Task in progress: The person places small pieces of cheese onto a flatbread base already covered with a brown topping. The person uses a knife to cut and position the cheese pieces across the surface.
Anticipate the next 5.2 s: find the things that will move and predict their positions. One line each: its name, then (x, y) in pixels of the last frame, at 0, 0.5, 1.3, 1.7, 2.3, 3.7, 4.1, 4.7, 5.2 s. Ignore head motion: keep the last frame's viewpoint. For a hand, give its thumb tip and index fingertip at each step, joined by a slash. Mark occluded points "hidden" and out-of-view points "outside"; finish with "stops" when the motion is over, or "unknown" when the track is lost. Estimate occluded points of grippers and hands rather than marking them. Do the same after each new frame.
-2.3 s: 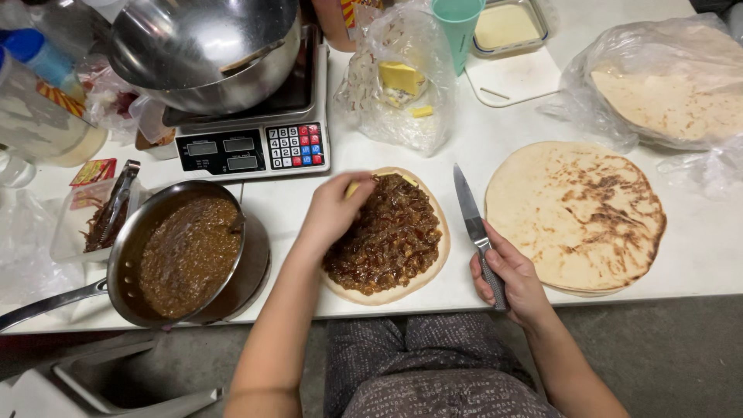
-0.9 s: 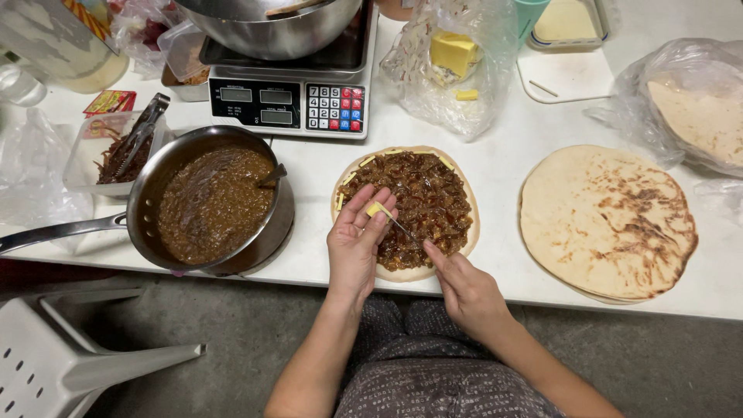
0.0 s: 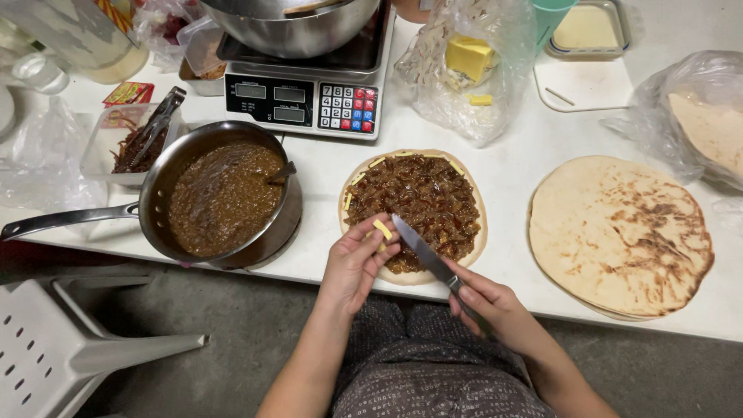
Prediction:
kitchen knife with dark handle: (441, 269) (426, 259) (424, 265) (417, 291) (452, 275) (458, 270) (458, 268) (457, 268) (443, 267)
small yellow cheese piece: (382, 230) (382, 226) (368, 234) (354, 261) (325, 229) hidden hidden (324, 266) (372, 221)
left hand: (379, 232)/(387, 218) (383, 228)/(383, 212) (379, 234)/(380, 219) (364, 260)/(369, 251) (344, 224)/(339, 221) (352, 260)/(363, 244) (351, 261)/(361, 238) (340, 267)/(342, 242) (374, 229)/(359, 196)
right hand: (461, 291)/(445, 261) (445, 293)/(430, 257) (444, 297)/(432, 258) (444, 308)/(420, 285) (474, 293)/(455, 267) (479, 292)/(463, 261) (480, 291)/(465, 260) (479, 291)/(464, 260) (464, 299)/(453, 263)

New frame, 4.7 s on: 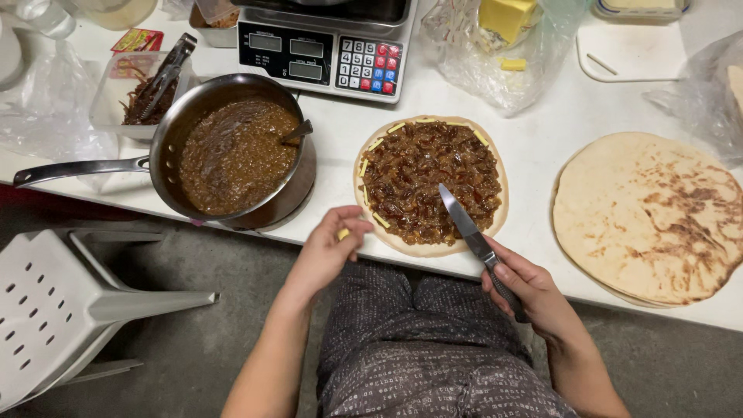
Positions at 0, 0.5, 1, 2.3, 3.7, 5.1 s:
kitchen knife with dark handle: (476, 244) (463, 242) (458, 226) (471, 241) (477, 236) (473, 253)
small yellow cheese piece: (344, 233) (396, 191) (416, 182) (430, 206) (433, 194) (417, 206)
left hand: (360, 235)/(362, 210) (398, 199)/(384, 165) (420, 189)/(418, 163) (427, 201)/(436, 179) (432, 200)/(433, 187) (432, 210)/(438, 199)
right hand: (497, 267)/(484, 236) (481, 274)/(473, 238) (472, 261)/(468, 226) (496, 264)/(478, 236) (493, 270)/(491, 235) (498, 272)/(471, 248)

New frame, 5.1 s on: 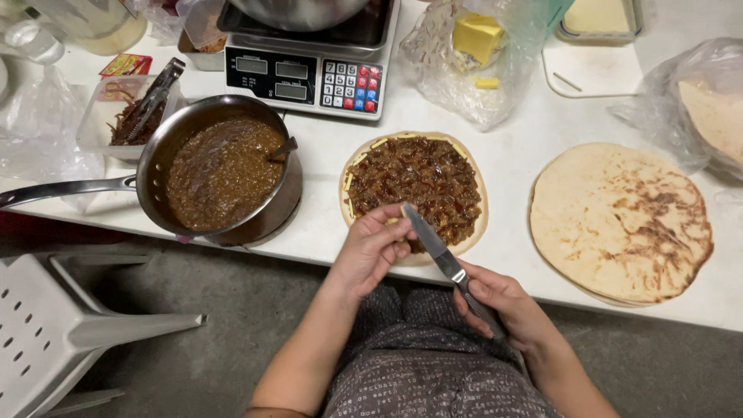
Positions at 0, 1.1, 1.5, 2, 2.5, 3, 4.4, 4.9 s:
kitchen knife with dark handle: (449, 266) (476, 254) (466, 252) (457, 246) (454, 245) (453, 242) (498, 240) (485, 268)
small yellow cheese piece: (392, 221) (376, 222) (371, 223) (392, 214) (394, 216) (395, 217) hidden (421, 218)
left hand: (407, 224)/(413, 213) (393, 253)/(397, 242) (402, 227)/(404, 215) (415, 209)/(419, 193) (418, 209)/(422, 194) (416, 210)/(423, 197) (430, 237)/(428, 230) (450, 218)/(458, 210)
right hand: (474, 284)/(448, 260) (497, 276)/(480, 250) (485, 281)/(474, 250) (471, 278)/(469, 243) (467, 275)/(462, 242) (465, 272)/(460, 242) (503, 271)/(505, 239) (508, 290)/(483, 268)

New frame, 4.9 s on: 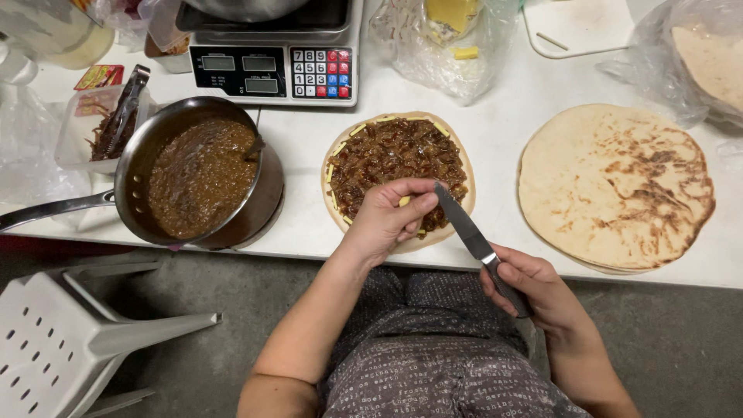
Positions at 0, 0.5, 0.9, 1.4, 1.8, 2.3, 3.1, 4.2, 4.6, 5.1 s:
kitchen knife with dark handle: (478, 245) (501, 230) (498, 234) (502, 235) (499, 230) (434, 217) (440, 216) (469, 242) (458, 219) (454, 219)
small yellow cheese piece: (404, 201) (403, 201) (402, 202) (401, 202) (387, 184) (388, 178) (388, 182) (401, 198) (392, 192) (392, 192)
left hand: (433, 198)/(442, 189) (446, 217)/(444, 210) (446, 221)/(443, 217) (411, 206)/(420, 182) (391, 192)/(392, 167) (394, 187)/(390, 162) (395, 186)/(396, 163) (413, 199)/(419, 188) (409, 184)/(414, 173) (413, 185)/(417, 173)
right hand: (502, 266)/(477, 245) (524, 253)/(502, 228) (516, 254)/(499, 230) (526, 263)/(512, 235) (517, 265)/(509, 228) (456, 254)/(447, 220) (459, 252)/(452, 215) (491, 259)/(472, 236) (476, 255)/(470, 219) (469, 252)/(460, 219)

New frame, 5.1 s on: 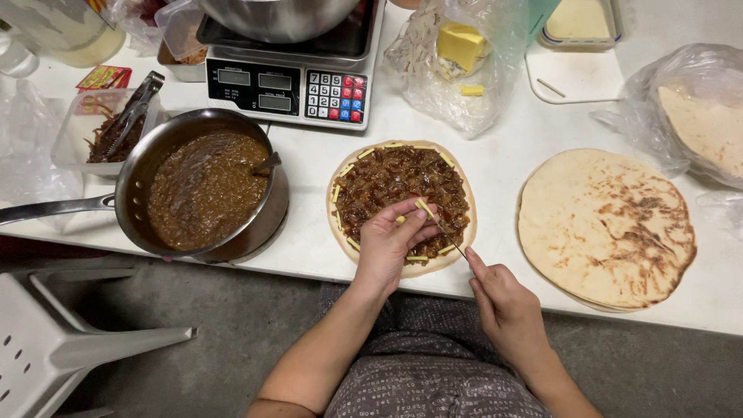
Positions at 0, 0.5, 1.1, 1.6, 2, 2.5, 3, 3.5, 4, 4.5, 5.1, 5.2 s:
kitchen knife with dark handle: (460, 250) (460, 249) (462, 247) (486, 272) (516, 259) (514, 260) (513, 257) (491, 247) (483, 243) (500, 239) (513, 248) (512, 248)
small yellow cheese piece: (399, 218) (401, 219) (404, 220) (427, 218) (430, 209) (434, 199) (437, 190) (421, 200) (417, 200) (426, 191) (430, 188) (431, 187)
thin yellow cheese strip: hidden hidden hidden (447, 215) (463, 221) (460, 218) (460, 228) stops
left hand: (421, 213)/(425, 201) (422, 211)/(426, 201) (428, 215)/(431, 202) (450, 224)/(453, 216) (463, 231)/(456, 221) (458, 226)/(452, 217) (463, 201)/(457, 195) (456, 200)/(455, 188) (452, 198)/(454, 186) (459, 193)/(457, 185) (454, 183)/(447, 180) (454, 184)/(448, 178)
right hand: (472, 283)/(466, 250) (473, 284)/(468, 250) (477, 281)/(472, 250) (507, 296)/(488, 268) (532, 284)/(520, 254) (529, 285)/(518, 255) (528, 285)/(518, 255) (497, 280)/(501, 245) (491, 276)/(493, 243) (506, 271)/(510, 240) (515, 272)/(518, 242) (515, 272)/(518, 241)

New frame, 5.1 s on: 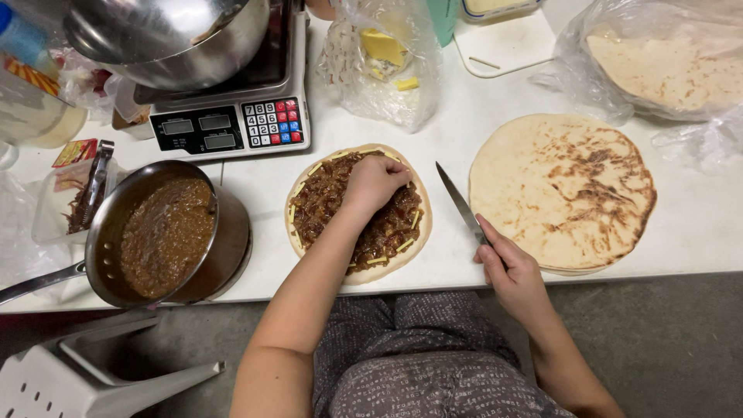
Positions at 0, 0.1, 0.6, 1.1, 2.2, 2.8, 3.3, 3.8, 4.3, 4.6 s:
kitchen knife with dark handle: (475, 226) (474, 226) (467, 231) (467, 236) (467, 236) (386, 247) (380, 242) (387, 239) (414, 271) (416, 258)
small yellow cheese piece: (379, 185) (379, 184) (382, 181) (385, 194) (357, 200) (339, 211) (338, 211) (344, 212) (342, 241) (352, 233)
left hand: (409, 175)/(403, 172) (408, 175)/(402, 171) (408, 176)/(412, 169) (416, 198)/(414, 193) (364, 199)/(371, 181) (343, 219)/(328, 187) (338, 217)/(324, 186) (343, 219)/(333, 191) (352, 242)/(359, 224) (349, 234)/(353, 219)
right hand: (481, 250)/(480, 219) (481, 250)/(479, 219) (478, 257)/(472, 225) (486, 258)/(472, 231) (483, 258)/(473, 230) (407, 278)/(396, 245) (403, 274)/(388, 243) (414, 267)/(393, 241) (437, 285)/(417, 267) (435, 278)/(420, 251)

